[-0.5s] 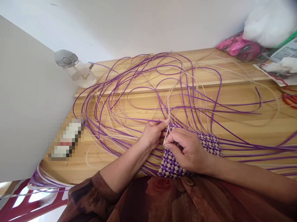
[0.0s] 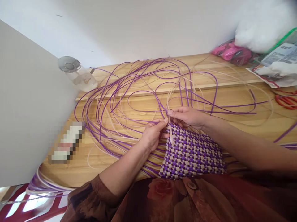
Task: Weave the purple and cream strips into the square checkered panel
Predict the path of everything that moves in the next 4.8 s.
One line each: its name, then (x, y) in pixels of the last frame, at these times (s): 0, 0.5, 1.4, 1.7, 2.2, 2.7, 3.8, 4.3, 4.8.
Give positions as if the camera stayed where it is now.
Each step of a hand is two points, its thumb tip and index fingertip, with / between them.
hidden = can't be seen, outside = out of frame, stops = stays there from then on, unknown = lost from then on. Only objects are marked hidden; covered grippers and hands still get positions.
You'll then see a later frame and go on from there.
purple and cream woven panel with loose strips: (191, 154) (191, 152) (193, 157) (187, 154) (183, 140) (184, 142) (178, 136) (174, 136) (176, 132)
left hand: (171, 119)/(167, 125) (173, 120)/(168, 127) (176, 123)/(169, 127) (176, 117)/(170, 119) (177, 129)/(169, 119) (182, 149)/(171, 127) (140, 126)/(147, 128) unknown
right hand: (166, 112)/(171, 118) (180, 93)/(181, 96) (207, 125)/(202, 120) (194, 162)/(189, 138) (180, 140)/(177, 123) (184, 147)/(181, 129) (184, 138)/(181, 123) (186, 139)/(182, 124) (188, 139)/(184, 127)

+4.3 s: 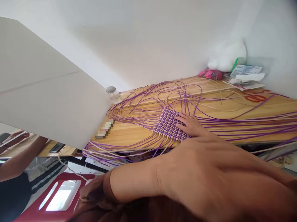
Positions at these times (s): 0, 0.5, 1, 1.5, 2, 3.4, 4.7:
purple and cream woven panel with loose strips: (171, 125) (171, 120) (176, 126) (175, 125) (175, 126) (183, 123) (208, 33)
right hand: (177, 124)/(176, 117) (178, 122)/(176, 117) (181, 120)/(178, 119) (186, 116)/(185, 114) (185, 117)/(185, 114) (194, 134)/(184, 104) (197, 28)/(212, 31)

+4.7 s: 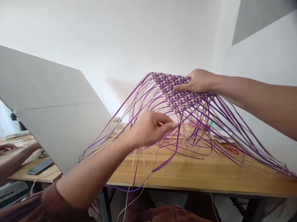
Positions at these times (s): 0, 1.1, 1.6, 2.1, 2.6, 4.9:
purple and cream woven panel with loose strips: (181, 91) (176, 87) (180, 99) (167, 115) (166, 117) (171, 119)
right hand: (172, 89)/(185, 90) (166, 84)/(179, 85) (168, 93)/(183, 97) (173, 109)/(180, 114) (170, 112)/(180, 114) (166, 112)/(168, 111)

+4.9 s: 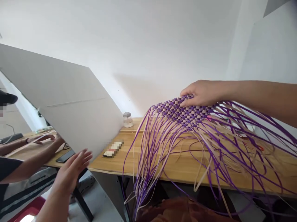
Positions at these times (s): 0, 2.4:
purple and cream woven panel with loose strips: (186, 112) (181, 132)
left hand: (91, 146)/(96, 143) (183, 134)/(173, 128)
right hand: (181, 105)/(182, 105) (261, 173)/(264, 180)

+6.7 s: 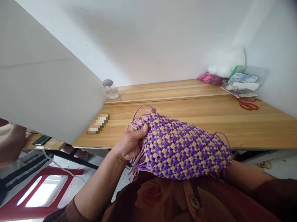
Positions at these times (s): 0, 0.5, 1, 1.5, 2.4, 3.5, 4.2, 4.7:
purple and cream woven panel with loose strips: (182, 148) (185, 116) (183, 124) (177, 116) (170, 110) (172, 114) (169, 115) (170, 115)
left hand: (151, 125)/(156, 119) (157, 118)/(160, 118) (162, 115)/(163, 113) (157, 107)/(159, 104) (157, 105)/(155, 106) (178, 123)/(179, 114) (172, 116)/(172, 109) (173, 119)/(170, 111)

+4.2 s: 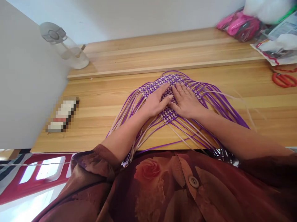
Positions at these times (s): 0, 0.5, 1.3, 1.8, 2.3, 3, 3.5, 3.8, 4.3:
left hand: (174, 100)/(174, 87) (174, 103)/(170, 90) (167, 122)/(172, 97) (169, 122)/(172, 98) (171, 112)/(173, 99) (170, 109)/(173, 98) (169, 111)/(172, 99) (170, 112)/(173, 99) (169, 126)/(173, 99)

